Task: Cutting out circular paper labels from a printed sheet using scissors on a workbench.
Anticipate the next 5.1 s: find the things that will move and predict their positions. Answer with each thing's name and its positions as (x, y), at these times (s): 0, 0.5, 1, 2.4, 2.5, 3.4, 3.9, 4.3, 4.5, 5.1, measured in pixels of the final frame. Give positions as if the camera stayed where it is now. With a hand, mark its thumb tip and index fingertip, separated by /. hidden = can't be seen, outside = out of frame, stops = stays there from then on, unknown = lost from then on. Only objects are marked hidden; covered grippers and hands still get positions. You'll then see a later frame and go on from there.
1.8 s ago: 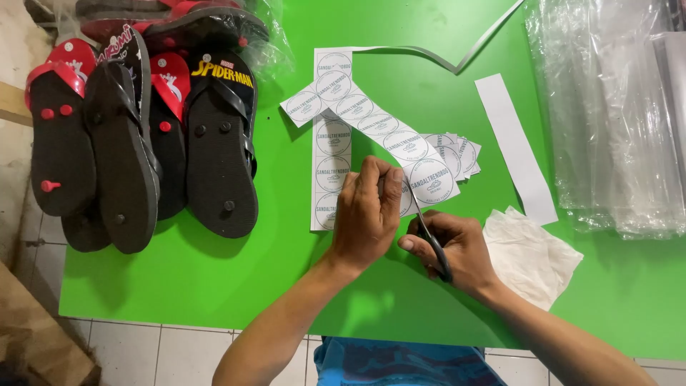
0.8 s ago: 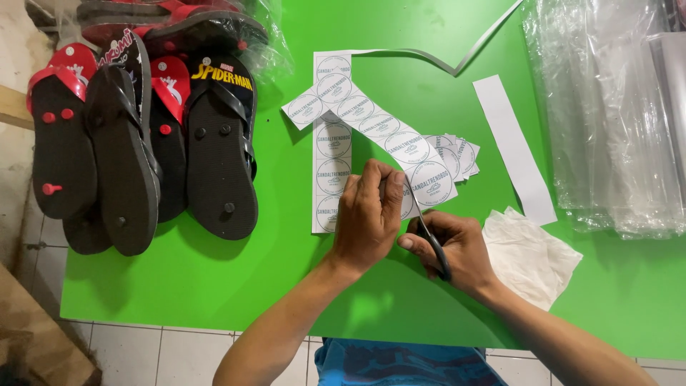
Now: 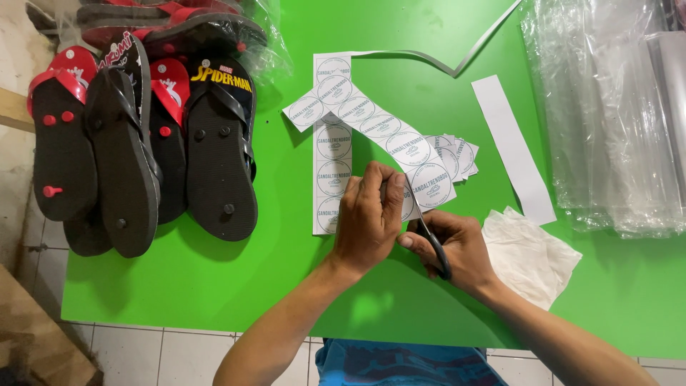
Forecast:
black-handled scissors: (426, 228) (424, 227) (451, 213) (529, 176) (533, 179) (547, 162) (516, 160) (525, 148) (509, 154) (467, 219)
strip of printed round labels: (371, 123) (371, 123) (371, 123) (378, 138) (379, 137) (452, 205) (432, 193) (438, 154) (436, 148) (395, 114)
L-shaped label sheet with thin paper tail: (332, 170) (332, 172) (301, 151) stops
single square-cut label: hidden hidden hidden hidden hidden hidden (485, 140) (495, 122) (484, 129) (444, 125)
left hand: (399, 176)/(398, 190) (399, 176)/(394, 189) (384, 165)/(362, 167) (358, 144)/(352, 76) (354, 148)/(360, 91) (428, 185)/(437, 188) (401, 221)/(419, 218) (465, 227)/(437, 187) (446, 174)/(442, 190) (398, 149)/(387, 124)
right hand: (402, 240)/(410, 238) (400, 238)/(408, 237) (420, 226)/(429, 219) (494, 172)/(501, 170) (496, 172)/(503, 171) (551, 169)/(503, 158) (476, 178)/(483, 155) (475, 160)/(488, 144) (466, 168)/(477, 149) (443, 235)/(443, 223)

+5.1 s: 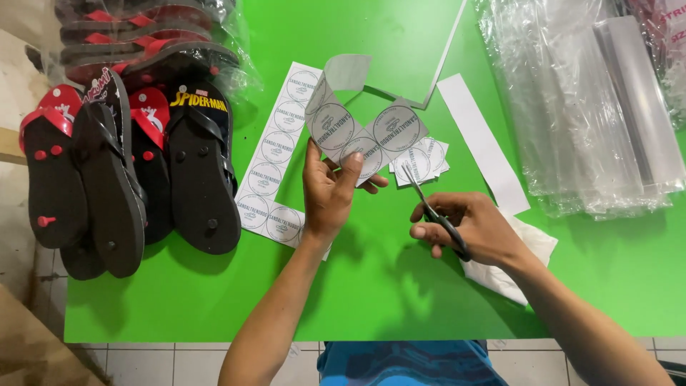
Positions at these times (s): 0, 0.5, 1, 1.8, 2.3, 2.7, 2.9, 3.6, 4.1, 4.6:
strip of printed round labels: (333, 123) (349, 125) (354, 127) (352, 127) (351, 127) (351, 126) (351, 126) (350, 126) (355, 130) (356, 130)
single square-cut label: (398, 128) (414, 146) (420, 153) (419, 153) (418, 152) (419, 152) (419, 152) (417, 151) (421, 156) (423, 158)
left hand: (357, 154)/(346, 131) (385, 170)/(367, 158) (391, 175)/(375, 163) (390, 177)/(375, 169) (389, 175)/(375, 168) (389, 176)/(375, 169) (389, 176)/(375, 168) (389, 176)/(375, 168) (393, 179)/(378, 171) (395, 179)/(380, 172)

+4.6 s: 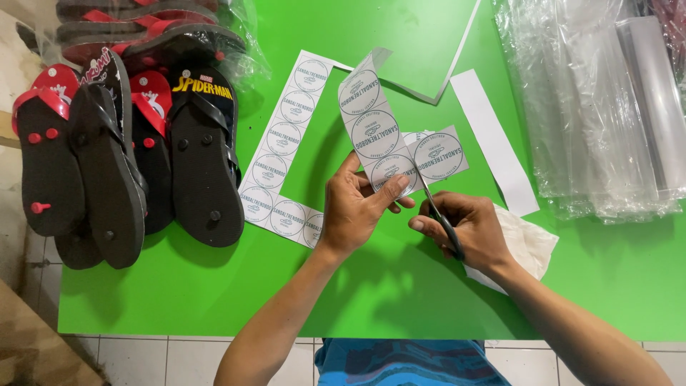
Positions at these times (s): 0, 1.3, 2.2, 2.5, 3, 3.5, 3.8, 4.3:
single square-cut label: (439, 155) (440, 158) (437, 157) (438, 159) (435, 157) (437, 157) (434, 157) (426, 162)

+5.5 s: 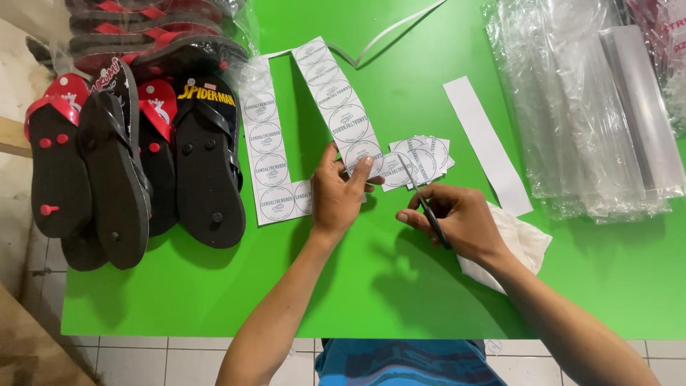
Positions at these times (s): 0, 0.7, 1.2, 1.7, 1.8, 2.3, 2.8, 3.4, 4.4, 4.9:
black-handled scissors: (427, 208) (410, 169) (421, 140) (432, 146) (439, 146) (468, 155) (449, 202) (424, 216) stops
strip of printed round labels: (342, 110) (333, 111) (333, 111) (347, 129) (354, 140) (375, 168) (315, 163) (357, 177) stops
left hand: (371, 157)/(361, 151) (356, 158)/(346, 147) (358, 156)/(348, 143) (384, 166)/(375, 159) (367, 164)/(382, 166) (391, 189)/(383, 211) (361, 153)/(377, 181) (398, 179)/(410, 200) (402, 180)/(409, 206) (403, 182)/(409, 210)
right hand: (400, 216)/(412, 209) (403, 182)/(411, 158) (423, 153)/(423, 127) (405, 165)/(410, 137) (412, 170)/(414, 141) (444, 178)/(441, 152) (421, 214)/(424, 199) (398, 231)/(402, 217) (401, 231)/(407, 222) (400, 232)/(408, 222)

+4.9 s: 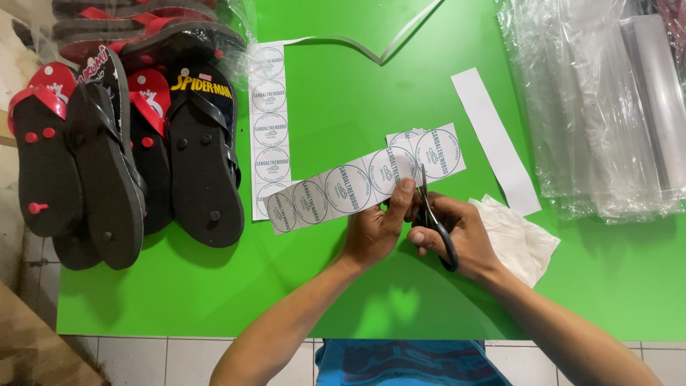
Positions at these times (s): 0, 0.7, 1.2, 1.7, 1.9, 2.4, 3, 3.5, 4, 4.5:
left hand: (408, 182)/(413, 211) (409, 180)/(412, 211) (409, 178)/(414, 207) (410, 181)/(419, 204) (409, 182)/(418, 204) (393, 179)/(412, 205) (396, 179)/(412, 205) (407, 185)/(416, 200) (410, 186)/(418, 201) (418, 186)/(422, 206)

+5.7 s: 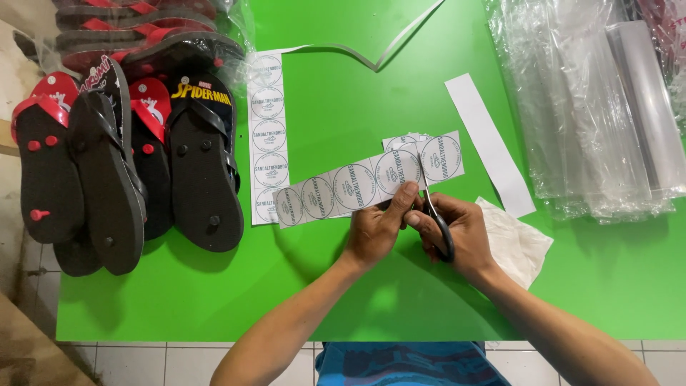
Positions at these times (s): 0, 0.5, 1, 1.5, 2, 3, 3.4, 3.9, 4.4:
black-handled scissors: (431, 206) (432, 202) (430, 200) (435, 197) (440, 195) (435, 190) (433, 189) (437, 196) (463, 174)
strip of printed round labels: (368, 181) (369, 181) (369, 180) (373, 172) (357, 199) (357, 193) (357, 191) (350, 193) (345, 199)
left hand: (413, 185)/(421, 206) (414, 187)/(420, 211) (413, 183)/(418, 213) (378, 178)/(407, 204) (398, 180)/(409, 201) (400, 168)/(409, 191) (400, 165)/(412, 186) (397, 169)/(411, 191) (413, 169)/(416, 194)
right hand: (409, 217)/(415, 221) (411, 211)/(415, 215) (410, 209)/(414, 213) (413, 205)/(417, 209) (416, 201)/(420, 206) (414, 195)/(418, 205) (412, 193)/(417, 204) (410, 192)/(417, 206) (420, 184)/(427, 170)

